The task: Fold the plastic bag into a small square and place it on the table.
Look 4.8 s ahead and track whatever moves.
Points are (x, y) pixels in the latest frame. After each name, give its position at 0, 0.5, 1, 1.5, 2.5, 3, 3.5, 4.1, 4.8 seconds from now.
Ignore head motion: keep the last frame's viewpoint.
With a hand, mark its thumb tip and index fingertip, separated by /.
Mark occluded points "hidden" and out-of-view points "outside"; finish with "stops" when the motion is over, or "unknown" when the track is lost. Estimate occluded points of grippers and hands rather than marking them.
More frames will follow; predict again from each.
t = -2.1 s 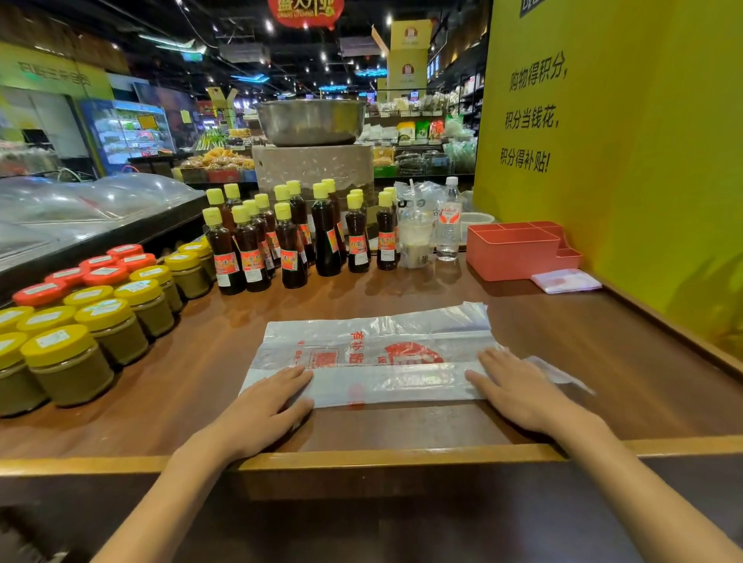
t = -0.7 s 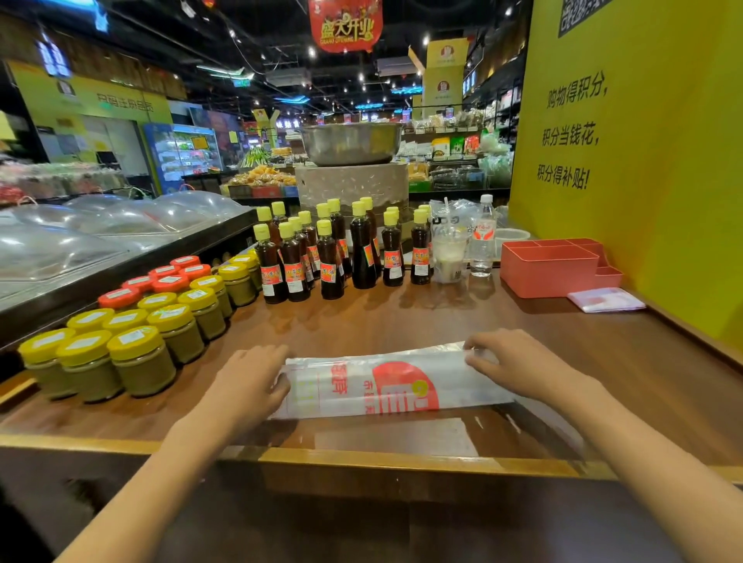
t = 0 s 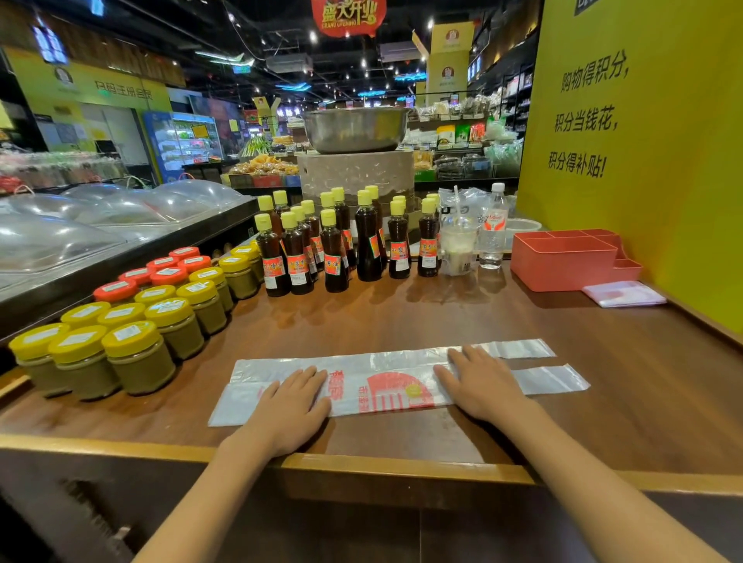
white plastic bag with red logo: (389, 382) (446, 390) (435, 390) (436, 391) (438, 385) (440, 389) (440, 390) (446, 372) (439, 364)
left hand: (329, 392)/(327, 363) (369, 407)/(357, 370) (367, 427)/(353, 378) (338, 408)/(353, 387) (379, 393)/(378, 363) (332, 391)/(317, 361) (334, 381)/(326, 367) (425, 389)/(425, 357) (421, 381)/(433, 356)
right hand: (441, 366)/(453, 350) (520, 382)/(537, 353) (487, 417)/(476, 386) (482, 434)/(475, 383) (399, 394)/(398, 367) (503, 381)/(506, 356) (497, 393)/(486, 385) (493, 376)/(460, 364) (459, 368)/(445, 363)

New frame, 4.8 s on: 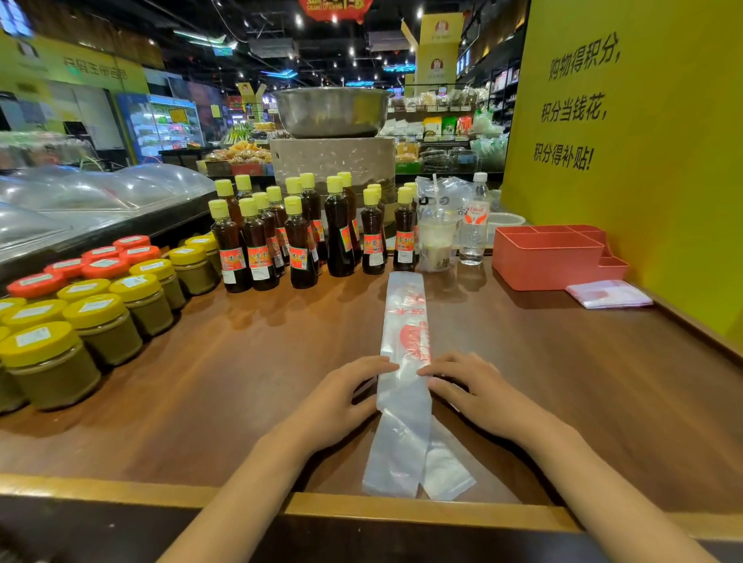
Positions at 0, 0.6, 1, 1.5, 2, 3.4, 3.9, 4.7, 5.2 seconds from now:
white plastic bag with red logo: (406, 374) (411, 383) (401, 363) (396, 355) (399, 361) (400, 359) (396, 356) (396, 351) (399, 346)
left hand: (385, 394)/(400, 365) (396, 394)/(411, 380) (387, 380)/(395, 367) (378, 385)/(381, 372) (381, 392)/(382, 375) (390, 388)/(387, 359) (392, 391)/(392, 350) (402, 401)/(389, 352) (388, 385)/(401, 367)
right hand: (430, 379)/(415, 373) (425, 392)/(410, 393) (430, 381)/(420, 352) (413, 393)/(401, 384) (408, 365)/(399, 345) (410, 348)/(405, 333) (408, 384)/(398, 350) (425, 374)/(407, 343) (419, 372)/(398, 359)

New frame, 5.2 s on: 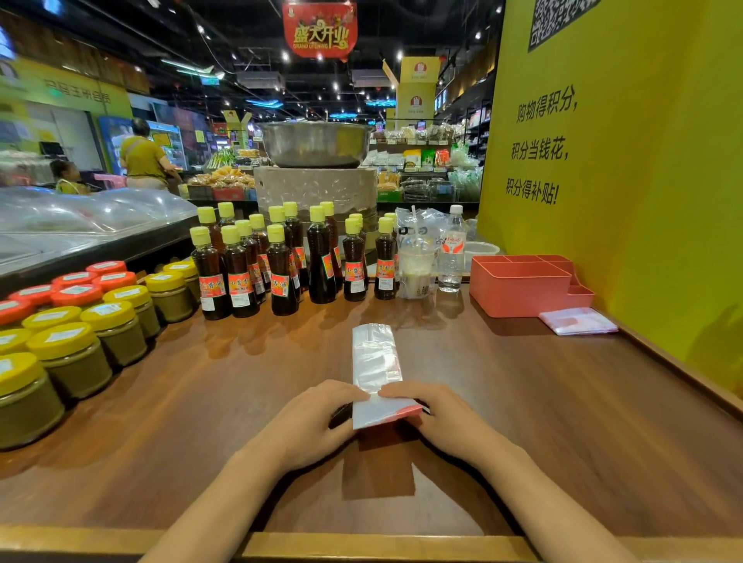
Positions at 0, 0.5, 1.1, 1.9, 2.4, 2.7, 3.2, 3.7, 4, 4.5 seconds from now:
white plastic bag with red logo: (378, 375) (383, 369) (385, 387) (383, 404) (389, 404) (384, 401) (382, 398) (386, 397) (385, 390) (385, 382)
left hand: (368, 416)/(381, 396) (356, 380)/(361, 372) (369, 397)/(367, 359) (364, 402)/(366, 376) (377, 415)/(383, 386) (377, 415)/(384, 379) (379, 419)/(383, 382) (387, 426)/(379, 383) (389, 422)/(380, 387) (357, 394)/(371, 387)
right hand: (398, 401)/(378, 388) (402, 374)/(394, 371) (411, 392)/(406, 368) (398, 398)/(398, 370) (404, 403)/(394, 377) (395, 395)/(386, 381) (394, 408)/(388, 378) (432, 406)/(392, 390) (411, 404)/(387, 390) (403, 394)/(389, 380)

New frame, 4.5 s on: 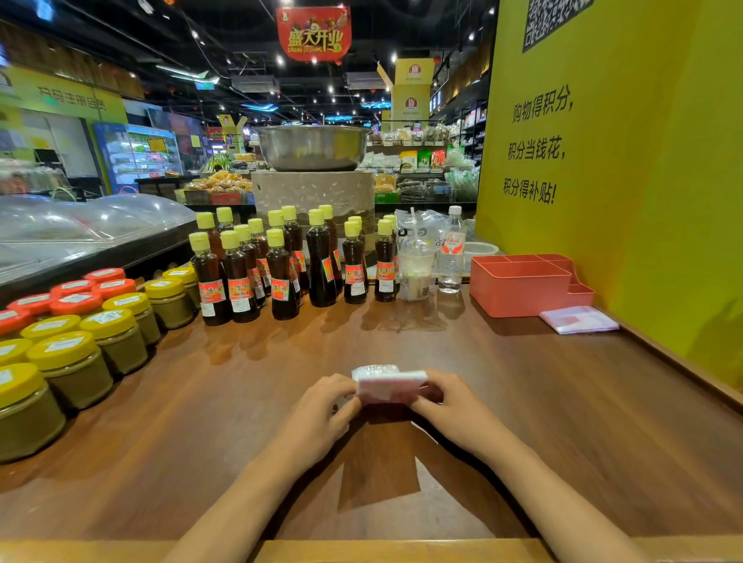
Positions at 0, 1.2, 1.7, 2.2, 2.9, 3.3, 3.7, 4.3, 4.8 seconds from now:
white plastic bag with red logo: (389, 385) (380, 407) (379, 403) (462, 391) (602, 353) (595, 340) stops
left hand: (361, 397)/(375, 390) (371, 408)/(375, 375) (369, 405)/(373, 378) (428, 408)/(440, 385) (524, 388)/(517, 367) (523, 387)/(516, 365) (523, 386)/(514, 363) (459, 342)/(444, 309) (365, 141)/(357, 114)
right hand: (407, 397)/(393, 383) (389, 408)/(383, 377) (391, 407)/(386, 378) (459, 438)/(447, 393) (582, 371)/(578, 358) (576, 361)/(576, 349) (560, 364)/(561, 336) (471, 331)/(465, 302) (389, 134)/(382, 117)

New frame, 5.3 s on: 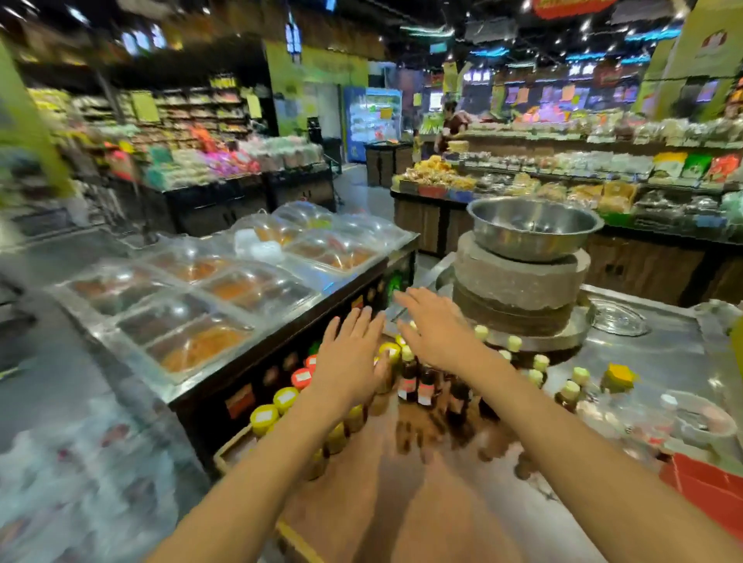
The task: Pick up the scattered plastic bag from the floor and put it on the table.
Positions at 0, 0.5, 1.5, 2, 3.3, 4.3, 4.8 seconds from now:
left hand: (376, 344)/(370, 304) (101, 393)/(87, 360) outside outside outside outside outside
right hand: (385, 319)/(384, 285) (122, 379)/(111, 345) (1, 506)/outside outside outside outside outside

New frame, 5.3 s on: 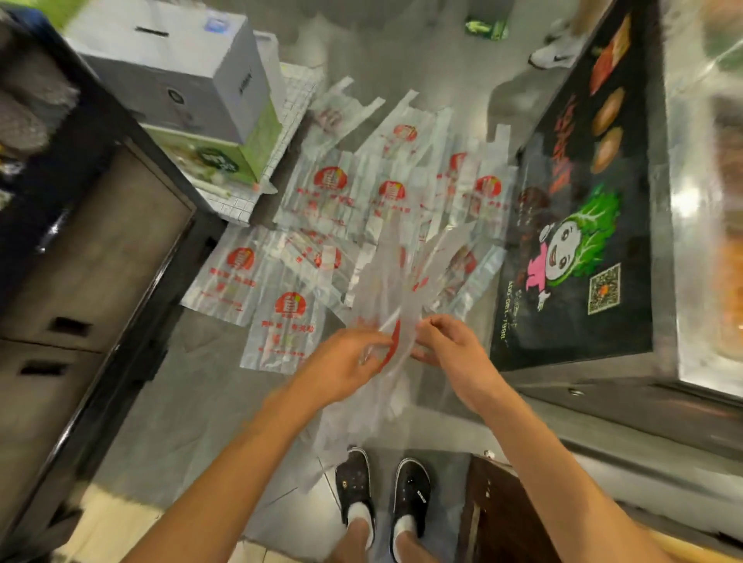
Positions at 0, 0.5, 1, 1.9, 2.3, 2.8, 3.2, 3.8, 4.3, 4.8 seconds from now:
translucent plastic bag with red logo: (366, 337) hidden (695, 194) hidden hidden hidden hidden hidden outside outside
translucent plastic bag with red logo: (401, 325) (422, 305) (454, 254) outside hidden hidden hidden outside outside outside
left hand: (377, 356)/(392, 341) (422, 403)/(400, 338) (412, 243)/(435, 240) outside unknown
right hand: (418, 326)/(412, 333) (411, 323)/(405, 334) (510, 230)/(521, 207) outside unknown

